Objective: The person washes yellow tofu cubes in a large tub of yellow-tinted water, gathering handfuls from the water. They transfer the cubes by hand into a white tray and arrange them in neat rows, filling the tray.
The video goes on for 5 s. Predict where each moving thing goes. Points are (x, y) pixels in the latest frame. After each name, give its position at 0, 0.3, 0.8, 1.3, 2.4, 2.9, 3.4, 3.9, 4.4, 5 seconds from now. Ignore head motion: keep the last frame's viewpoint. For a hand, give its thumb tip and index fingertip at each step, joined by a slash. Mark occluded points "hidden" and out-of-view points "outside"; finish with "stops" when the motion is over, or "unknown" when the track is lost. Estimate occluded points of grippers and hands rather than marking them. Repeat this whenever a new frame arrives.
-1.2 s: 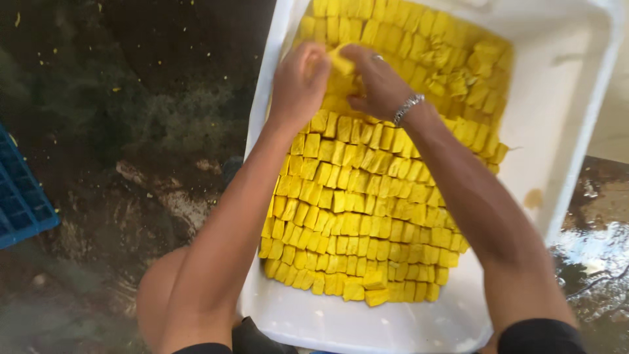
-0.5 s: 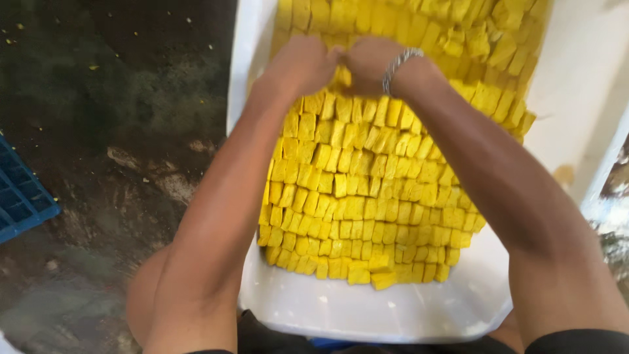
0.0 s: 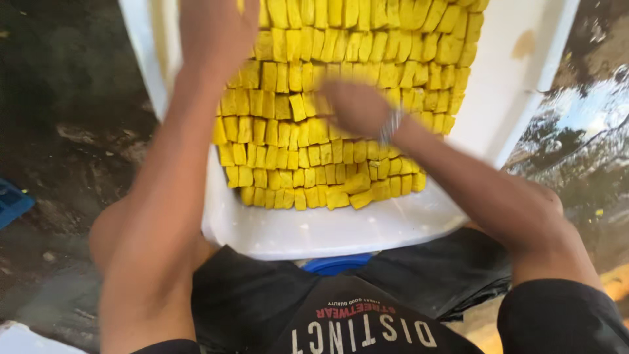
yellow tofu cube: (357, 183) (355, 177) (374, 161) (330, 169) (338, 187) outside (229, 78) (217, 85) outside hidden
yellow tofu cube: (362, 199) (362, 199) (362, 199) (350, 177) (348, 200) (197, 105) (197, 105) (204, 104) outside hidden
right hand: (326, 119)/(323, 99) (355, 179)/(359, 162) (359, 148)/(380, 134) (347, 166)/(354, 136) (337, 175)/(356, 149) outside (256, 84)/(264, 48) (238, 83)/(246, 46) outside outside

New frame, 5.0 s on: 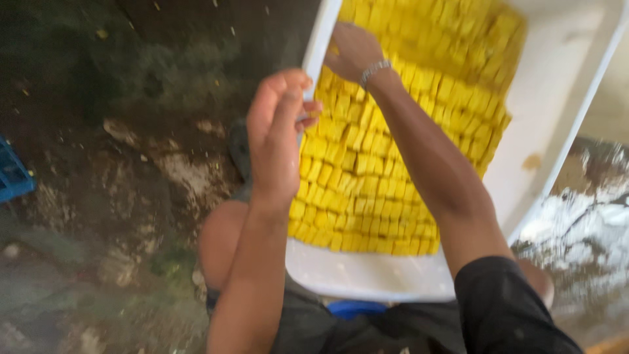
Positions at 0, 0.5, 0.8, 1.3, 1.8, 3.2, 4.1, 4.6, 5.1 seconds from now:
handful of broken yellow tofu pieces: (498, 42) (498, 42) (498, 42) (498, 42) (498, 42) (406, 108) (384, 148) (382, 146) (377, 142)
handful of yellow tofu crumbs: (463, 33) (463, 33) (463, 33) (463, 33) (463, 33) (463, 33) (457, 58) (448, 32) (454, 53)
left hand: (292, 89)/(304, 80) (355, 120)/(349, 115) (385, 192)/(377, 184) (364, 168)/(373, 174) (437, 41)/(431, 45) (385, 90)/(404, 97) (367, 127)/(382, 137) (362, 126)/(381, 136) (356, 124)/(377, 134)
right hand: (314, 54)/(323, 31) (393, 182)/(398, 186) (388, 203)/(394, 202) (395, 195)/(393, 192) (449, 82)/(484, 27) (447, 81)/(454, 64) (430, 83)/(433, 69) (416, 60)/(431, 46) (428, 68)/(431, 64)

